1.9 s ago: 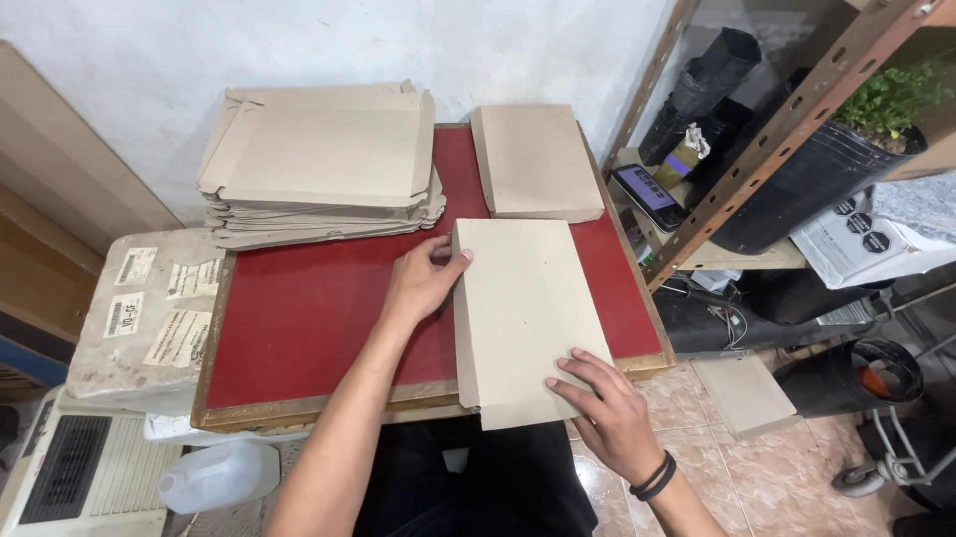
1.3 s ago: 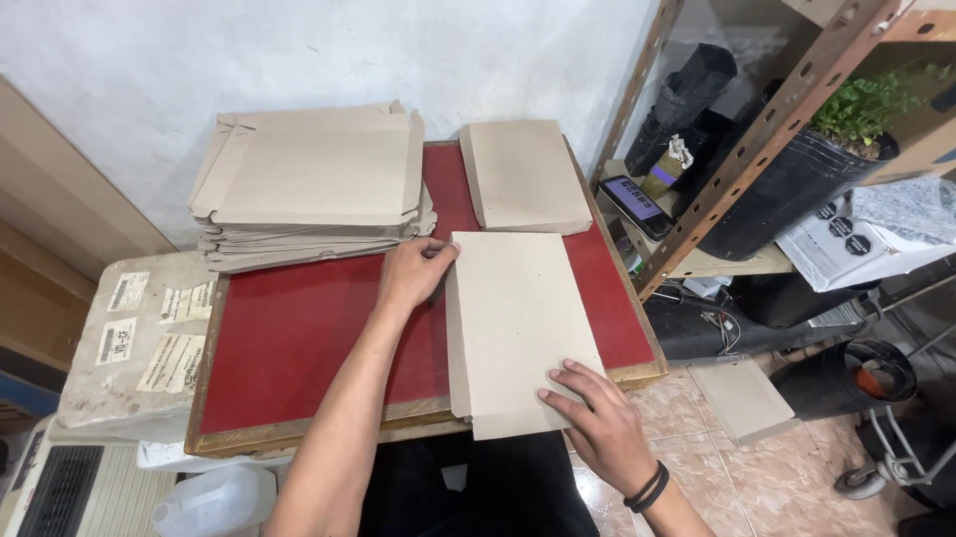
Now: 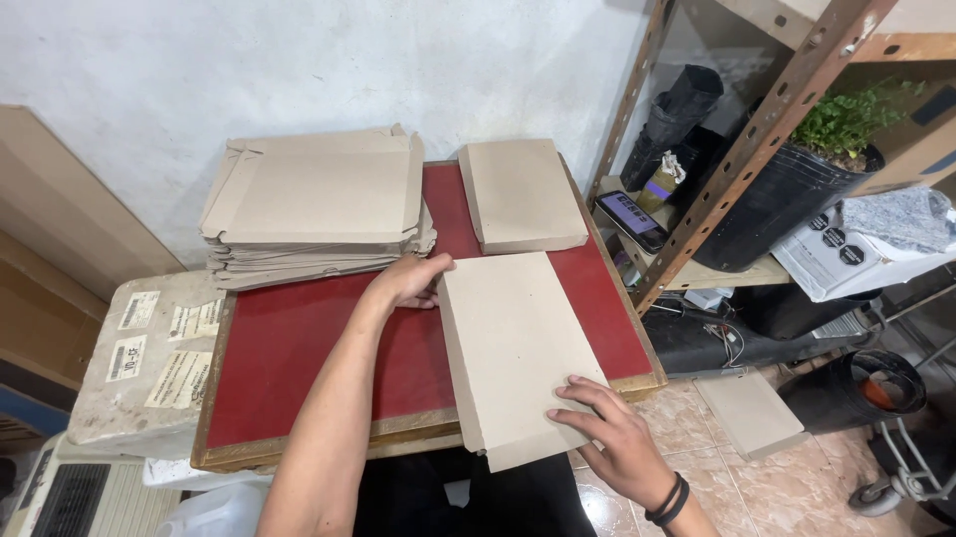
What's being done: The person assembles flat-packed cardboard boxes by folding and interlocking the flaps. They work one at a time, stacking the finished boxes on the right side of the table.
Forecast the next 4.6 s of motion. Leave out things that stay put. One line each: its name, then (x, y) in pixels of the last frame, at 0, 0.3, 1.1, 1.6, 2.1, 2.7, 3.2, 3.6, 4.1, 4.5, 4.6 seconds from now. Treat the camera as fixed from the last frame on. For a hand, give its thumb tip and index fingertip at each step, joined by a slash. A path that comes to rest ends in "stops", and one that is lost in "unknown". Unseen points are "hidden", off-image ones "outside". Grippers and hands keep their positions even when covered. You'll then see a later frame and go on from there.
closed brown cardboard box: (521, 355) (521, 353) (533, 335) (527, 178) stops
foldable brown cardboard tray: (317, 188) (317, 188) (317, 188) (317, 188) (317, 188) (314, 184) (354, 266) (392, 344) (402, 367) (411, 398) (414, 400)
left hand: (452, 265)/(448, 283) (452, 265)/(438, 283) (428, 262)/(428, 257) (453, 299)/(454, 296) (454, 297)/(457, 294) (351, 238)/(353, 232) (423, 312)/(414, 310) (462, 395)/(449, 393) (396, 358)/(383, 332) (441, 362)/(438, 347) (443, 359)/(442, 347)
right hand: (589, 433)/(551, 416) (585, 431)/(549, 413) (585, 406)/(561, 391) (567, 235)/(541, 217) (527, 253)/(529, 214) (473, 284)/(470, 276) (486, 271)/(485, 268) (480, 282)/(481, 279) (486, 335)/(491, 333) (462, 293)/(457, 282) (460, 287)/(454, 274)

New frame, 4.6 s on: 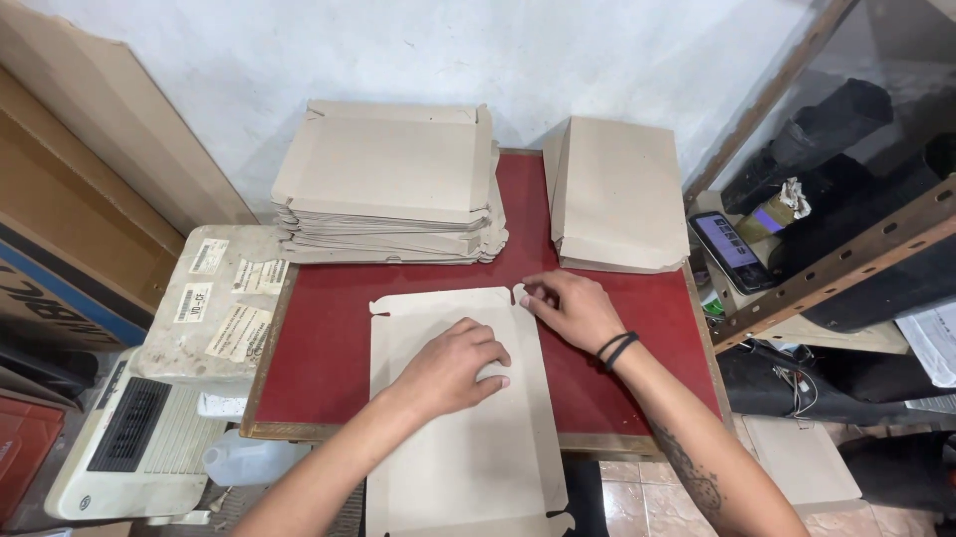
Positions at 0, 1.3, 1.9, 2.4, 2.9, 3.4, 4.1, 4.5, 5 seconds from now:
foldable brown cardboard tray: (463, 419) (470, 403) (469, 404) (437, 422) (447, 385) (454, 379) stops
left hand: (500, 382)/(500, 367) (507, 311)/(508, 289) (509, 310)/(500, 297) (493, 369)/(467, 351) (510, 366)/(513, 359) (510, 315)/(511, 294) (503, 308)/(523, 304) (503, 310)/(521, 303) (513, 311)/(511, 307)
right hand: (529, 303)/(524, 286) (538, 297)/(519, 287) (531, 297)/(520, 284) (538, 322)/(538, 320) (541, 305)/(535, 293) (557, 305)/(551, 291) (559, 305)/(555, 295) (548, 302)/(539, 297) (547, 303)/(541, 298)

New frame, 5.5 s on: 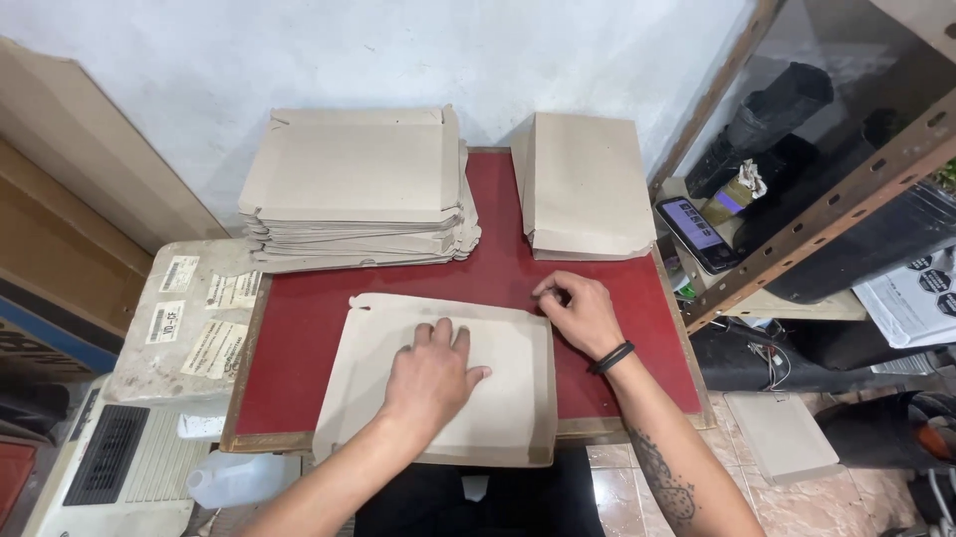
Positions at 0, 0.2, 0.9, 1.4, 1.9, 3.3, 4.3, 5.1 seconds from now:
foldable brown cardboard tray: (441, 377) (455, 398) (459, 385) (459, 387) (460, 387) (436, 379) (438, 377) (448, 385)
left hand: (482, 372)/(459, 335) (502, 390)/(493, 357) (483, 309)/(473, 271) (482, 312)/(482, 276) (483, 312)/(486, 281) (507, 376)/(507, 369) (492, 315)/(494, 297) (435, 316)/(438, 298)
right hand: (545, 298)/(536, 294) (537, 293)/(529, 288) (517, 288)/(511, 271) (520, 289)/(516, 277) (517, 282)/(514, 275) (513, 293)/(506, 282) (515, 300)/(504, 294) (525, 292)/(519, 277)

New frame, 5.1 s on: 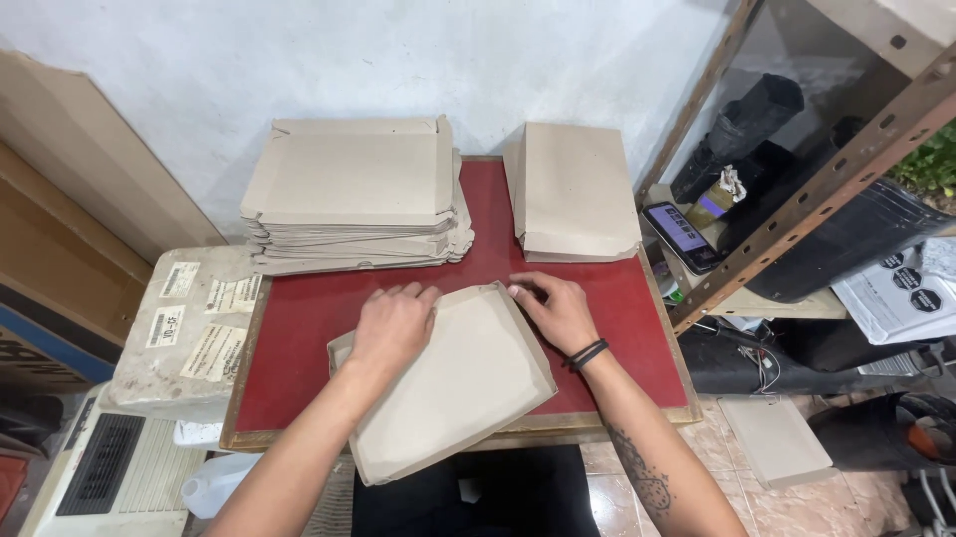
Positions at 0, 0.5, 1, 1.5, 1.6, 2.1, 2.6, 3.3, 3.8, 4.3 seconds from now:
foldable brown cardboard tray: (444, 380) (528, 386) (627, 352) stops
foldable brown cardboard tray: (351, 173) (351, 173) (351, 173) (351, 173) (351, 173) (351, 173) (345, 169) (347, 170) (351, 172) (374, 259)
left hand: (431, 315)/(434, 299) (483, 330)/(480, 303) (401, 330)/(405, 323) (401, 336)/(403, 333) (402, 337)/(402, 334) (402, 336)/(401, 335) (402, 335)/(400, 337) (402, 336)/(400, 336) (397, 334)/(396, 334) (246, 289)/(233, 281)
right hand: (517, 291)/(511, 276) (511, 367)/(512, 339) (600, 350)/(583, 322) (493, 267)/(490, 255) (462, 248)/(458, 234) (405, 231)/(402, 216) (400, 218)/(410, 220) (411, 222)/(399, 213) (430, 220)/(424, 205) (457, 319)/(452, 312)

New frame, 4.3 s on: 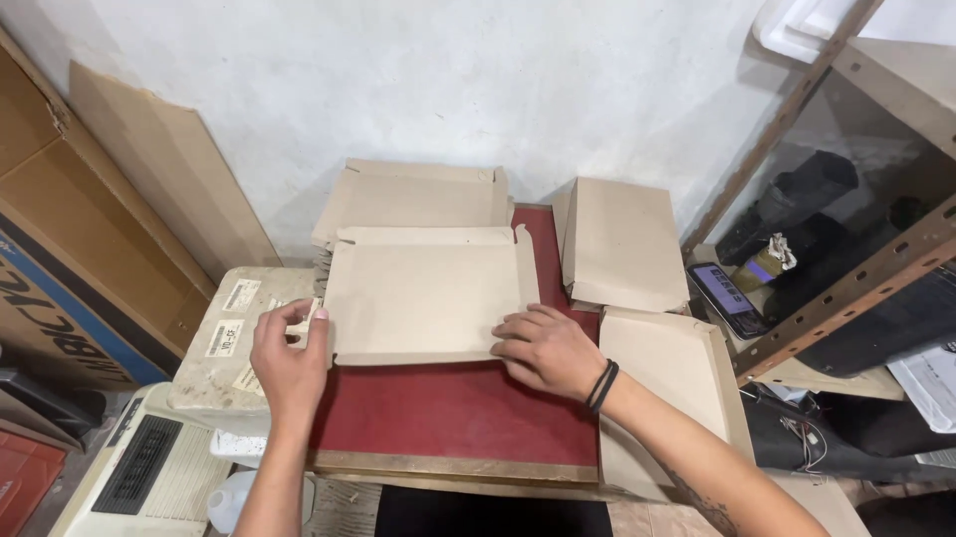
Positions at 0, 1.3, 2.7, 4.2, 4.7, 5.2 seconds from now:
foldable brown cardboard tray: (430, 295) (465, 444) (435, 427) (432, 409) stops
left hand: (317, 314)/(306, 306) (447, 345)/(471, 328) (462, 322)/(467, 322) (483, 338)/(491, 321) (482, 336)/(492, 330) (487, 335)/(487, 333)
right hand: (504, 360)/(499, 353) (498, 324)/(491, 310) (486, 317)/(477, 314) (522, 325)/(510, 312) (515, 324)/(507, 321) (511, 328)/(505, 324)

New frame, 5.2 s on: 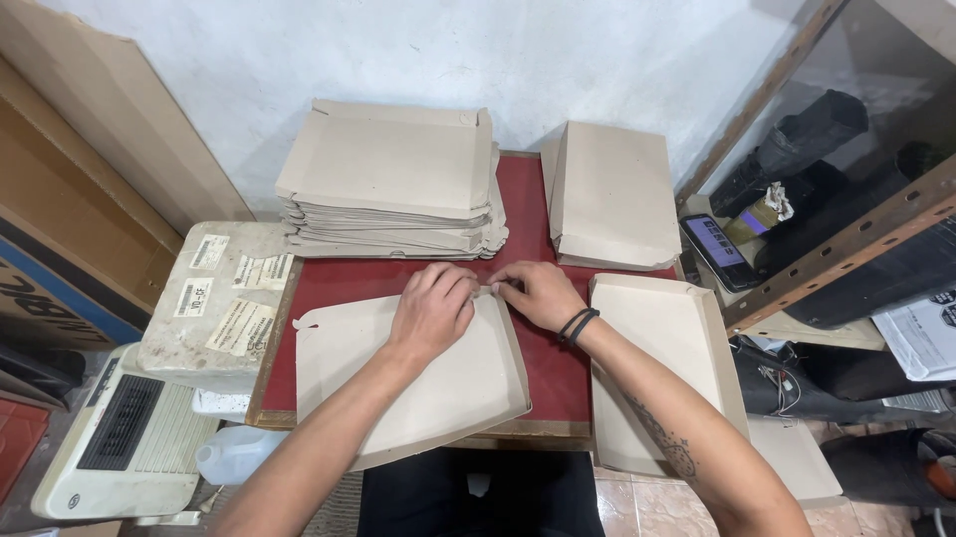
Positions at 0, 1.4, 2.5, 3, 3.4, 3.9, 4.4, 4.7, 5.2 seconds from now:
foldable brown cardboard tray: (414, 373) (439, 393) (437, 398) (422, 407) (411, 369) stops
left hand: (469, 294)/(469, 292) (467, 307)/(470, 283) (460, 294)/(463, 295) (464, 341)/(449, 327) (487, 369)/(491, 365) (481, 307)/(486, 291) (480, 303)/(481, 302) (478, 303)/(478, 299) (467, 297)/(463, 288)
right hand: (494, 287)/(488, 283) (499, 296)/(492, 279) (481, 289)/(474, 282) (507, 322)/(514, 320) (498, 291)/(493, 284) (511, 296)/(504, 288) (509, 296)/(502, 292) (500, 297)/(493, 291) (495, 315)/(502, 291)

